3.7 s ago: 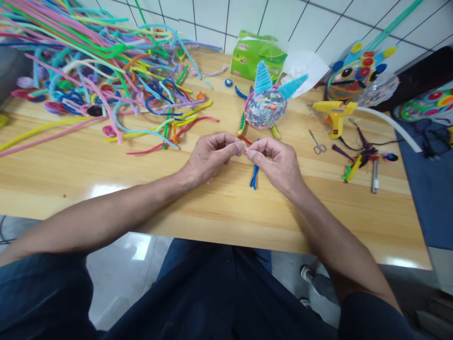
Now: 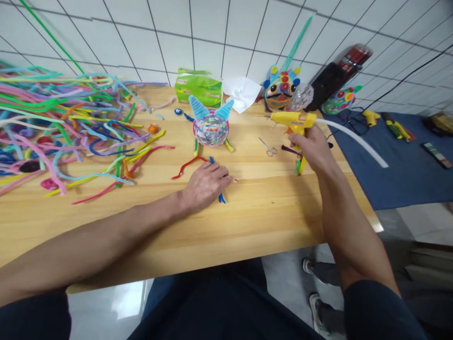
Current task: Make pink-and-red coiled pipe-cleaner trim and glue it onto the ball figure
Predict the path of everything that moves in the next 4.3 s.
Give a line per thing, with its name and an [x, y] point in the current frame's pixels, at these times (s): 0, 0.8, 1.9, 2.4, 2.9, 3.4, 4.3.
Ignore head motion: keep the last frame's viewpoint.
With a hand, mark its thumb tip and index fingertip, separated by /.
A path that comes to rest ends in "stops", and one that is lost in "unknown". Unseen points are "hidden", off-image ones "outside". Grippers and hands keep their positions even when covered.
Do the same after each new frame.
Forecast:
pink coiled pipe cleaner: [234, 179] [206, 163] stops
yellow hot glue gun: [275, 126] [261, 179] [255, 178] stops
left hand: [230, 178]/[227, 182] [224, 181]/[228, 173] stops

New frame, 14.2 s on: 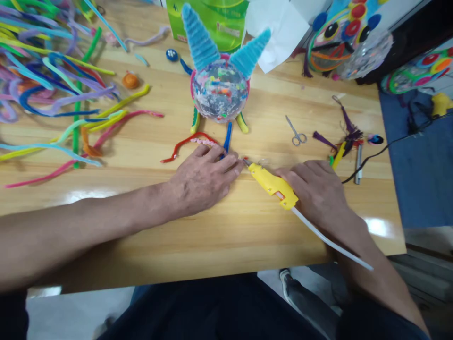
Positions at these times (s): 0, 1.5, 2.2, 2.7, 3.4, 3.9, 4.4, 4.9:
pink coiled pipe cleaner: [204, 141] [237, 156] [236, 148] [236, 146] [237, 151] [241, 149] [238, 151] [238, 152]
yellow hot glue gun: [274, 185] [318, 99] stops
left hand: [228, 177]/[241, 163] [228, 155]/[227, 159] [228, 146]/[228, 150] [232, 144]/[224, 150] [227, 148]/[226, 153] stops
right hand: [286, 179]/[275, 174] [249, 159]/[243, 157] [239, 153]/[241, 152] [269, 146]/[266, 154] [250, 163]/[246, 162] [247, 158]/[248, 154] [252, 154]/[248, 154] [251, 155]/[256, 154]

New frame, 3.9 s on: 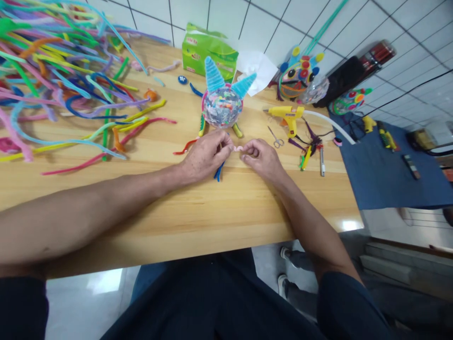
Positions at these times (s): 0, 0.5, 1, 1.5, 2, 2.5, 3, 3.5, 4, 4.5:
pink coiled pipe cleaner: [238, 148] [237, 149] [237, 149] [238, 149] [238, 149] [237, 152] [251, 149] [247, 150] stops
short bent red pipe cleaner: [188, 144] [188, 144] [188, 144] [188, 144] [188, 144] [184, 160] [238, 172] [235, 186] stops
short folded blue pipe cleaner: [219, 172] [219, 172] [219, 172] [219, 172] [219, 172] [219, 172] [240, 168] stops
left hand: [230, 147]/[229, 151] [230, 147]/[227, 150] [230, 147]/[228, 151] [231, 147]/[228, 151] [230, 147]/[228, 152] [234, 151]/[233, 155] [246, 157]/[236, 160] [239, 149]/[233, 158] [241, 155]/[231, 159] [244, 154]/[234, 163]
right hand: [242, 157]/[242, 154] [246, 152]/[243, 153] [247, 152]/[249, 152] [266, 136]/[266, 153] [276, 133]/[272, 147] [236, 155]/[236, 150] [262, 140]/[264, 146] [264, 140]/[265, 145] [255, 148]/[254, 150] [251, 151]/[252, 154]

